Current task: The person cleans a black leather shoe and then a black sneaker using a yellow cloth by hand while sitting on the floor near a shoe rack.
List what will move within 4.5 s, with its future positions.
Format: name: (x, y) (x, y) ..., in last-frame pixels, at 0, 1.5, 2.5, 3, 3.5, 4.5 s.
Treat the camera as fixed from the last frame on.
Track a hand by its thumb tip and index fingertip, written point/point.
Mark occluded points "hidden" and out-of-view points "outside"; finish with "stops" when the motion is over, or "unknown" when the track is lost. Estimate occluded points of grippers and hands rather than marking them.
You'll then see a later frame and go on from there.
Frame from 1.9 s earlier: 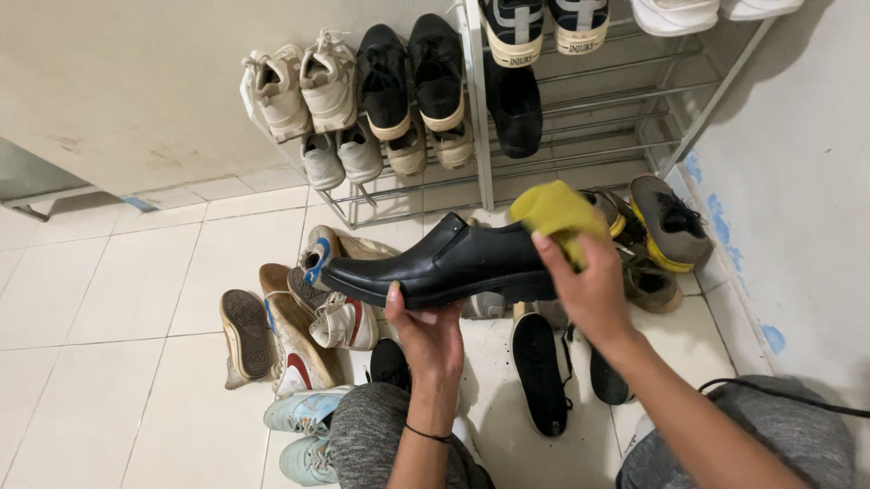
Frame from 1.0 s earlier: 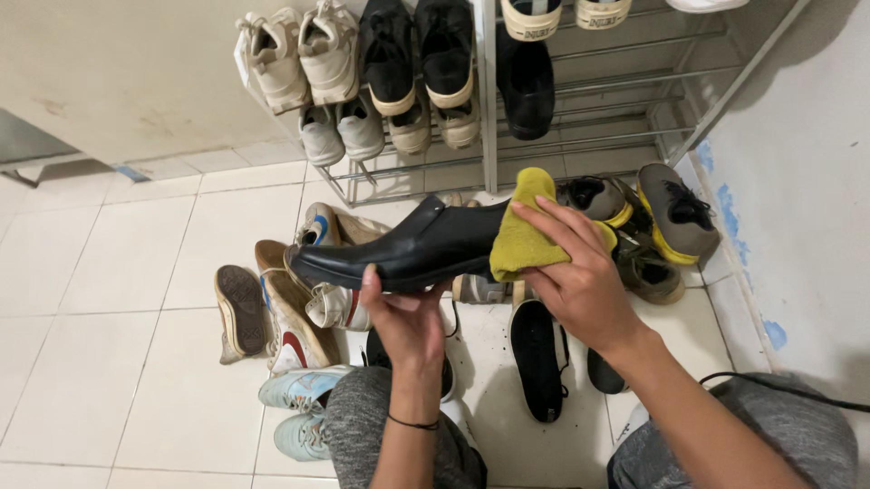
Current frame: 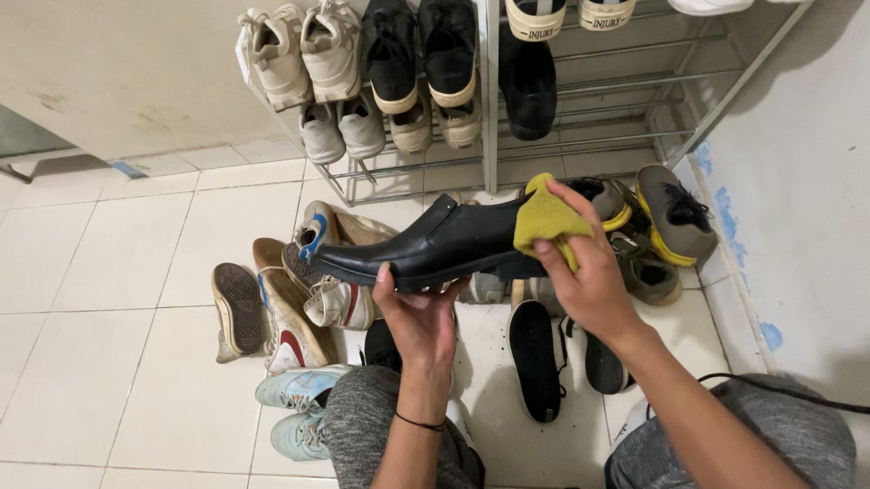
black leather shoe: (438, 247) (407, 263) (405, 251) (394, 257) (387, 263) (394, 259)
yellow cloth: (546, 220) (480, 278) (491, 256) (485, 267) (490, 286) (488, 279)
left hand: (382, 274)/(409, 243) (377, 270)/(401, 247) (427, 257)/(363, 263) (407, 258)/(355, 267) (366, 271)/(349, 274) (405, 268)/(368, 279)
right hand: (537, 243)/(534, 226) (479, 318)/(474, 278) (473, 317)/(471, 305) (480, 317)/(473, 288) (482, 313)/(474, 285) (484, 320)/(480, 308)

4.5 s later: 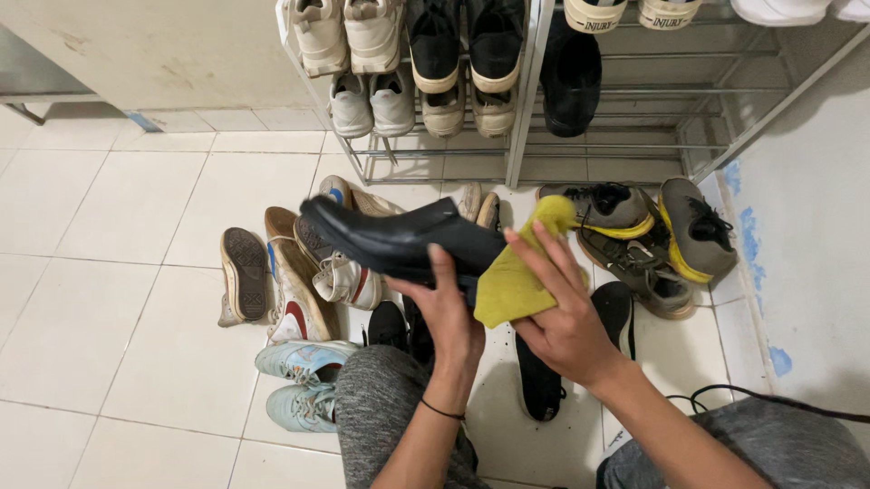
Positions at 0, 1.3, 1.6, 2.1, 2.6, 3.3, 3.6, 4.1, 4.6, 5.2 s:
black leather shoe: (419, 242) (423, 242) (417, 242) (432, 240) (436, 237) (434, 248) (433, 246) (430, 263) (417, 255) (426, 241)
yellow cloth: (519, 272) (528, 263) (519, 273) (532, 263) (530, 264) (545, 243) (532, 256) (537, 256) (509, 279) (515, 275)
left hand: (433, 252)/(388, 261) (441, 257)/(375, 258) (440, 254)/(368, 257) (461, 259)/(394, 249) (440, 262)/(394, 246) (412, 263)/(386, 250) (403, 262)/(389, 255) (384, 278)/(423, 242) (370, 276)/(376, 261) (408, 257)/(382, 253)
right hand: (510, 314)/(508, 300) (499, 314)/(500, 295) (502, 313)/(502, 291) (501, 318)/(502, 300) (498, 317)/(501, 300) (535, 264)/(530, 239) (518, 288)/(506, 262) (530, 271)/(537, 224) (506, 310)/(496, 280) (495, 326)/(483, 305)

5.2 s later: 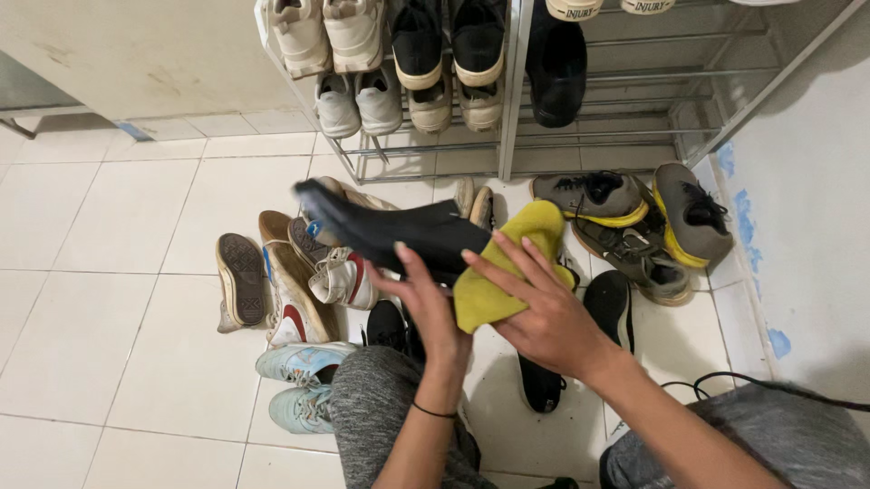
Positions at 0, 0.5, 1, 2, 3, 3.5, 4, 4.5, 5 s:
black leather shoe: (416, 238) (449, 225) (467, 230) (488, 231) (514, 275) (523, 276) (537, 285) (547, 296) (552, 297)
yellow cloth: (506, 269) (517, 266) (515, 268) (525, 252) (544, 232) (553, 216) (561, 200) (578, 201) (581, 201)
left hand: (397, 254)/(372, 251) (432, 249)/(403, 229) (447, 251)/(420, 226) (472, 256)/(451, 223) (454, 257)/(507, 249) (468, 253)/(518, 248) (473, 261)/(502, 255) (495, 263)/(520, 267) (505, 274)/(508, 308)
right hand: (487, 321)/(474, 300) (493, 315)/(490, 301) (491, 303)/(492, 282) (506, 286)/(502, 262) (558, 239)/(526, 211) (558, 237)/(537, 202) (558, 238)/(551, 221) (565, 231)/(572, 215) (562, 227)/(574, 203)

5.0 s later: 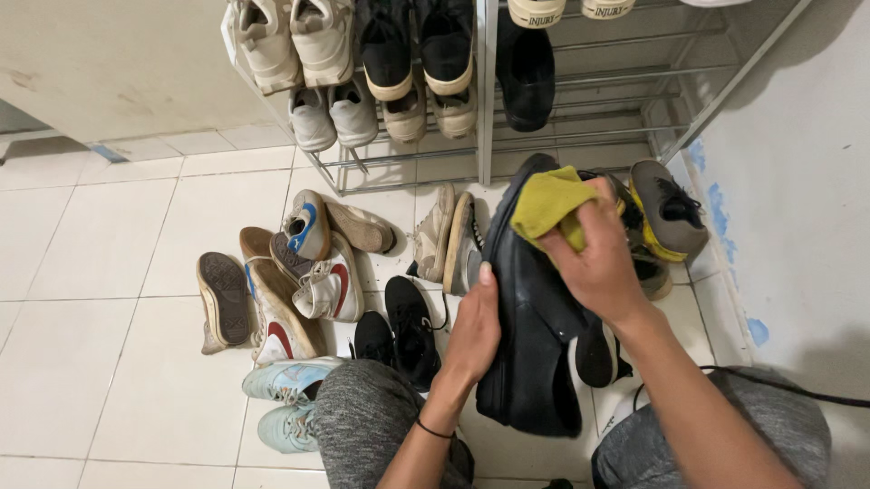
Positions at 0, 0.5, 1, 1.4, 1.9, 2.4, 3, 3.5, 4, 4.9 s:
black leather shoe: (533, 299) (531, 306) (530, 305) (531, 306) (532, 309) (527, 310) (523, 300) (504, 289) (496, 286) (446, 260)
yellow cloth: (551, 204) (548, 213) (546, 221) (550, 215) (549, 217) (536, 232) (540, 227) (533, 235) (523, 240) (482, 282)
left hand: (485, 278)/(491, 312) (509, 278)/(494, 245) (514, 277)/(491, 241) (513, 275)/(494, 240) (515, 280)/(494, 247) (508, 279)/(490, 247) (487, 280)/(492, 270) (453, 261)/(457, 303) (438, 261)/(484, 270) (402, 254)/(418, 247)
right hand: (534, 230)/(544, 206) (531, 237)/(543, 212) (528, 242)/(537, 220) (531, 237)/(543, 213) (533, 239)/(544, 219) (524, 266)/(533, 236) (524, 255)/(536, 225) (529, 255)/(523, 218) (518, 258)/(510, 229) (484, 333)/(500, 318)

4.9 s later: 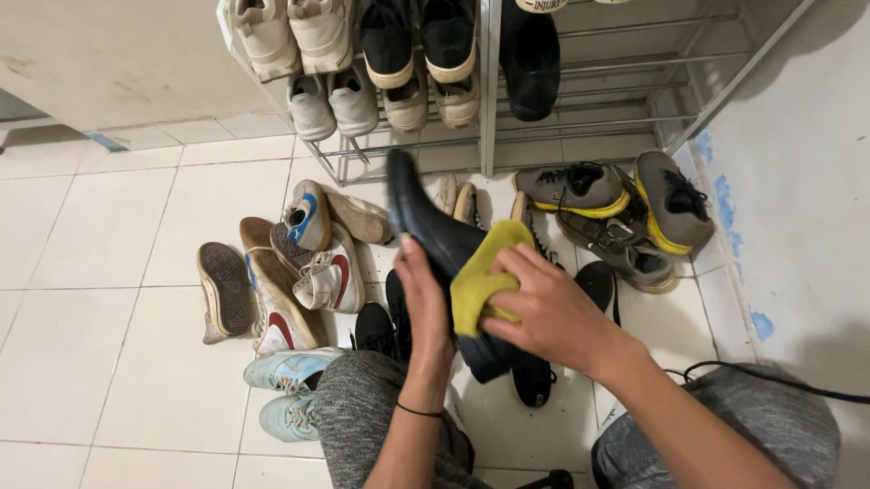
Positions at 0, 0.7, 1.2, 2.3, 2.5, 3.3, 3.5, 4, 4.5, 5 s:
black leather shoe: (449, 251) (410, 267) (417, 269) (413, 265) (424, 272) (443, 259) (441, 262) (447, 261) (449, 279) (440, 272)
yellow cloth: (485, 274) (495, 283) (496, 282) (509, 276) (526, 252) (521, 259) (514, 259) (506, 259) (485, 277) (473, 283)
left hand: (403, 245)/(420, 237) (334, 270)/(376, 240) (353, 278)/(394, 245) (349, 288)/(387, 247) (358, 290)/(393, 252) (384, 252)/(430, 238) (376, 252)/(419, 230) (416, 243)/(439, 231) (424, 250)/(452, 251) (421, 252)/(453, 250)
right hand: (487, 326)/(503, 311) (498, 344)/(509, 330) (479, 320)/(493, 300) (487, 306)/(503, 278) (522, 265)/(521, 231) (516, 283)/(511, 241) (509, 283)/(500, 242) (511, 275)/(494, 228) (480, 301)/(471, 241) (462, 316)/(455, 288)

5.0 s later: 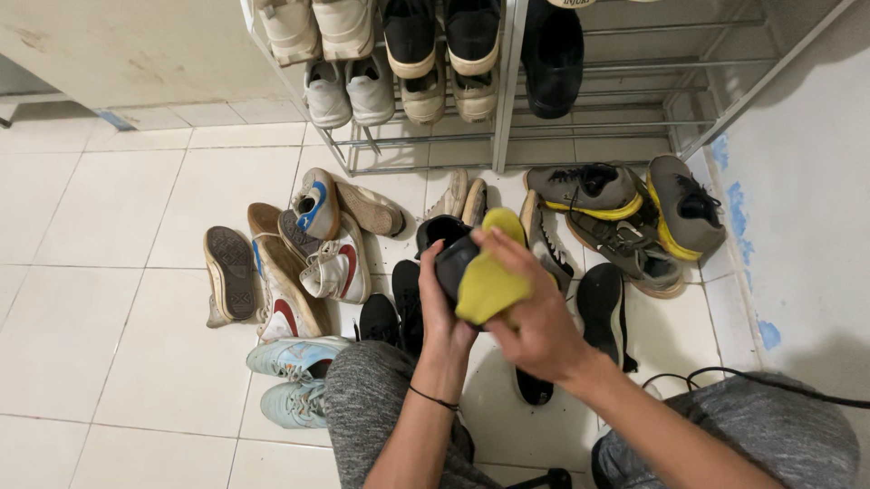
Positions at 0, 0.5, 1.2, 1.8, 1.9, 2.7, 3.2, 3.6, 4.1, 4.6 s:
black leather shoe: (453, 265) (466, 268) (485, 240) (512, 249) (512, 249) (550, 215) (605, 188) (585, 186) (549, 180) (517, 186)
yellow cloth: (491, 276) (515, 259) (533, 241) (550, 204) (552, 207) (611, 228) (658, 232) (639, 217) (587, 258) (563, 222)
left hand: (435, 244)/(467, 244) (438, 243)/(471, 242) (467, 248)/(480, 241) (495, 291)/(494, 221) (494, 293)/(491, 222) (533, 246)/(529, 198) (615, 199)/(568, 176) (620, 249)/(553, 212) (571, 212)/(521, 195) (535, 192)/(500, 189)
right hand: (477, 309)/(473, 279) (505, 280)/(501, 229) (522, 269)/(525, 208) (543, 231)/(540, 186) (543, 234)/(536, 198) (610, 240)/(594, 225) (646, 240)/(668, 209) (621, 234)/(640, 210) (592, 221)/(618, 227) (539, 223)/(561, 214)

